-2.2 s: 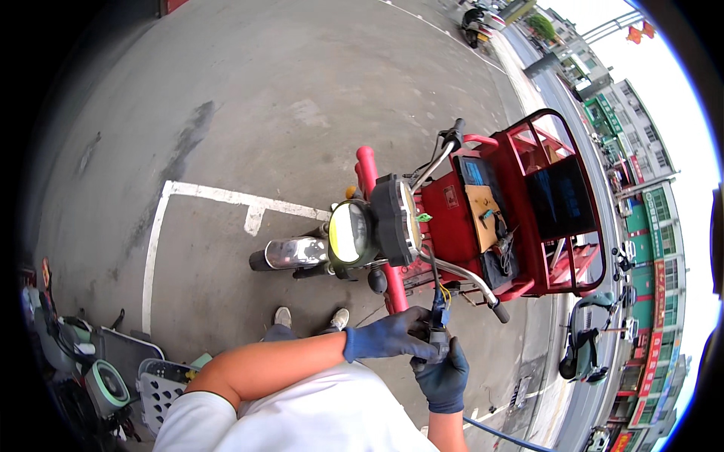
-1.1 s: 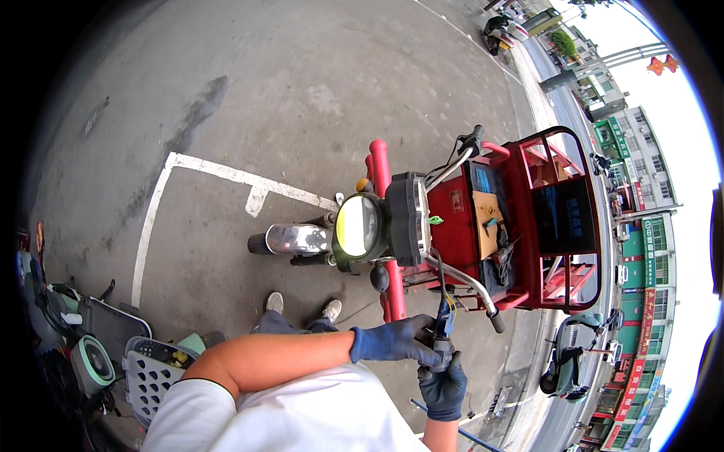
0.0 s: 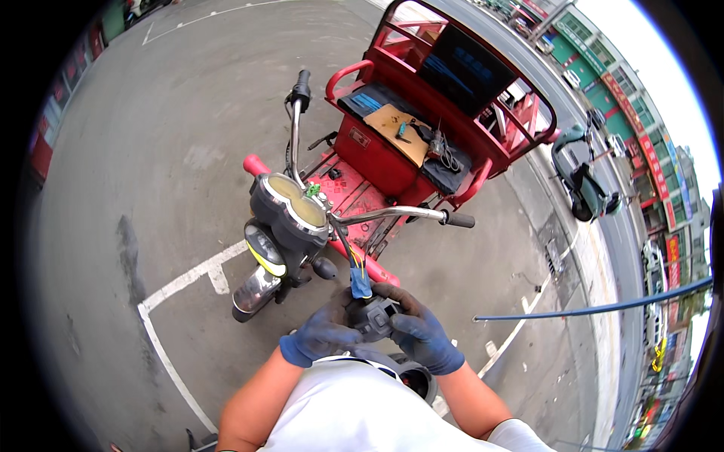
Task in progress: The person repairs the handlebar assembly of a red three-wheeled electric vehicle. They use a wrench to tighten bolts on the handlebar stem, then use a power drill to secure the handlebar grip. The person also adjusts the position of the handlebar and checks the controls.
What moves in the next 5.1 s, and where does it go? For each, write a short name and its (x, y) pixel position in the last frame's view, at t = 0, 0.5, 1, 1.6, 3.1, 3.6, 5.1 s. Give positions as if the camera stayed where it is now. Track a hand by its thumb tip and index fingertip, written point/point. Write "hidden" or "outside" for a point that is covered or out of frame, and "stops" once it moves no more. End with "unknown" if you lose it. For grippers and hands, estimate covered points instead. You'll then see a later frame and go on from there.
old black handlebar switch with blue part and cable: (374, 318) (413, 313) (358, 308) (339, 301) hidden hidden (336, 282)
left hand: (363, 339)/(384, 292) (326, 281)/(332, 274) (332, 244)/(341, 248) (350, 274)/(348, 284) (334, 222)/(332, 210) (327, 225)/(324, 215) (248, 184)/(245, 188)
right hand: (396, 322)/(378, 289) (425, 291)/(413, 292) (368, 285)/(365, 282) (336, 279)/(323, 282) (307, 213)/(298, 215) (297, 226)/(284, 232) (284, 199)/(280, 205)

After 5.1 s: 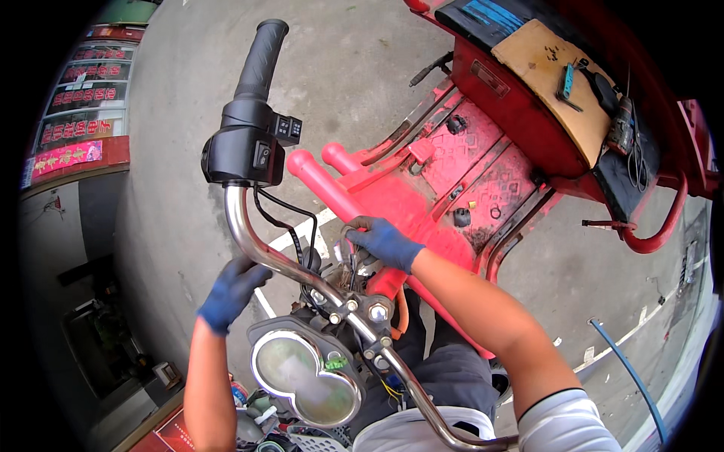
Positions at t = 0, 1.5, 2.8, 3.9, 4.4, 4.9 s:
old black handlebar switch with blue part and cable: (394, 385) (394, 385) (394, 385) (394, 385) (402, 418) (408, 422)
left hand: (266, 277)/(270, 264) (349, 281)/(362, 273) (344, 281)/(346, 273) (385, 404)/(385, 384) (398, 412)/(394, 406) (394, 421)/(387, 405)
right hand: (347, 236)/(344, 239) (357, 234)/(363, 243) (410, 271)/(411, 272) (373, 285)/(371, 272) (400, 427)/(404, 403) (410, 423)/(410, 412)

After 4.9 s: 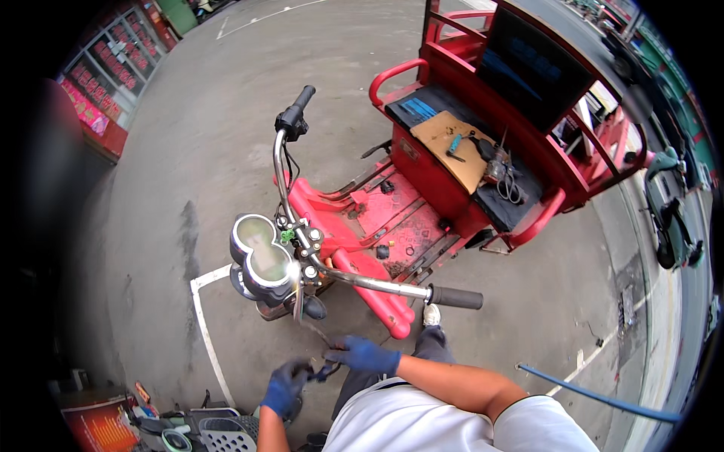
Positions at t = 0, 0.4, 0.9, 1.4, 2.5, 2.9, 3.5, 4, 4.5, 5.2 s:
old black handlebar switch with blue part and cable: (324, 371) (345, 392) (463, 269) (453, 316) (443, 246) (487, 274) (476, 292) (471, 289) hidden hidden
new black handlebar switch with red button and cable: (445, 224) (445, 224) (445, 224) (445, 224) (490, 237) (476, 247) (490, 253) (479, 257) (459, 250) (462, 249)
left hand: (310, 373)/(305, 359) (348, 342)/(344, 337) (376, 334)/(380, 328) (409, 379)/(410, 374) (442, 230)/(429, 222) (493, 252)/(456, 234) (440, 270)/(431, 245) (444, 265)/(431, 247) (412, 281)/(408, 258) (409, 263)/(413, 248)
right hand: (325, 356)/(326, 354) (365, 352)/(360, 347) (473, 257)/(472, 252) (462, 203)/(464, 210) (508, 214)/(496, 216) (510, 239)/(496, 241) (502, 230)/(497, 238) (497, 231)/(492, 241) (489, 246)/(470, 252) (501, 252)/(480, 246)

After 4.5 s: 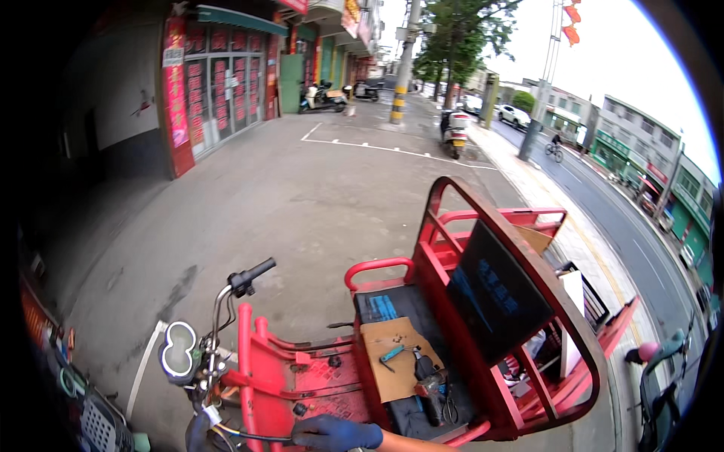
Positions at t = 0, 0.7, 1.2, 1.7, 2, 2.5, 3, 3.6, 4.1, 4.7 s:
new black handlebar switch with red button and cable: (300, 438) (302, 441) (309, 443) (316, 445) (330, 444) (322, 445) (314, 446) (290, 447) (303, 451) (296, 450)
left hand: (195, 416)/(208, 407) (202, 408)/(217, 407) (205, 401)/(217, 397) (203, 405)/(216, 396) (204, 405)/(219, 398) (209, 411)/(218, 402) (211, 417)/(215, 400) (203, 407)/(214, 399) (205, 406)/(220, 399) (204, 409)/(222, 402)
right hand: (297, 448)/(290, 443) outside/(293, 444) (378, 411)/(378, 390) unknown

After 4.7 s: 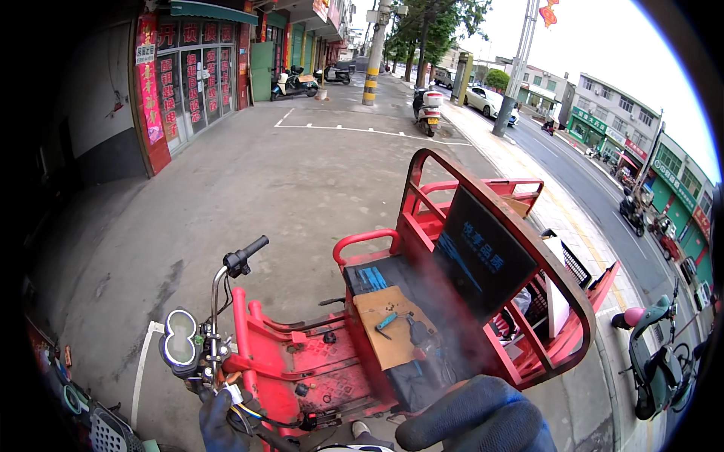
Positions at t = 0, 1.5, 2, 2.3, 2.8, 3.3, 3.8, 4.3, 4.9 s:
old black handlebar switch with blue part and cable: hidden hidden hidden hidden (265, 419) (274, 436) outside outside outside
new black handlebar switch with red button and cable: (308, 421) (324, 421) (324, 425) (305, 430) (271, 438) (283, 433) (246, 410) (254, 445) (297, 411)
left hand: (214, 392)/(230, 382) (227, 382)/(238, 376) (229, 384)/(237, 372) (215, 385)/(220, 370) (225, 404)/(213, 386) outside outside (240, 450)/(232, 424) (275, 388)/(300, 389)
right hand: outside (525, 434)/(523, 432) (398, 409)/(398, 393) (260, 429)/(249, 418) (261, 419)/(257, 420) (301, 366)/(295, 371) (308, 326)/(291, 326) (207, 215)/(181, 171) (346, 346)/(347, 323)

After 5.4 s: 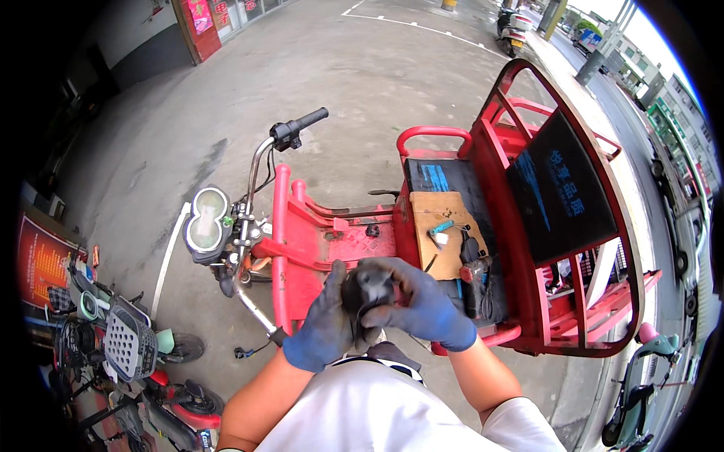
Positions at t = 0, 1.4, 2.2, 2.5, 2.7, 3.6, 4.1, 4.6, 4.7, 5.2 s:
new black handlebar switch with red button and cable: (369, 292) (372, 296) (288, 333) (302, 327) (302, 317) (247, 296) (256, 292) (275, 284) stops
cordless power drill with long bit: (473, 278) (473, 278) (473, 274) (505, 272) (515, 283) (487, 317) (485, 316) (502, 299) (495, 297) (491, 298)
left hand: (335, 266)/(376, 272) (381, 328)/(367, 255) (234, 341)/(297, 288) (240, 331)/(306, 284) (249, 338)/(300, 270) (271, 330)/(260, 265) (281, 323)/(269, 267) (304, 309)/(280, 266) stops
right hand: (369, 319)/(365, 264) (394, 326)/(357, 272) (468, 281)/(477, 284) (488, 271)/(486, 276) (499, 279)/(495, 279) (452, 343)/(465, 299) (452, 342)/(466, 302) (469, 337)/(481, 297) (464, 335)/(476, 297) (458, 328)/(474, 298)

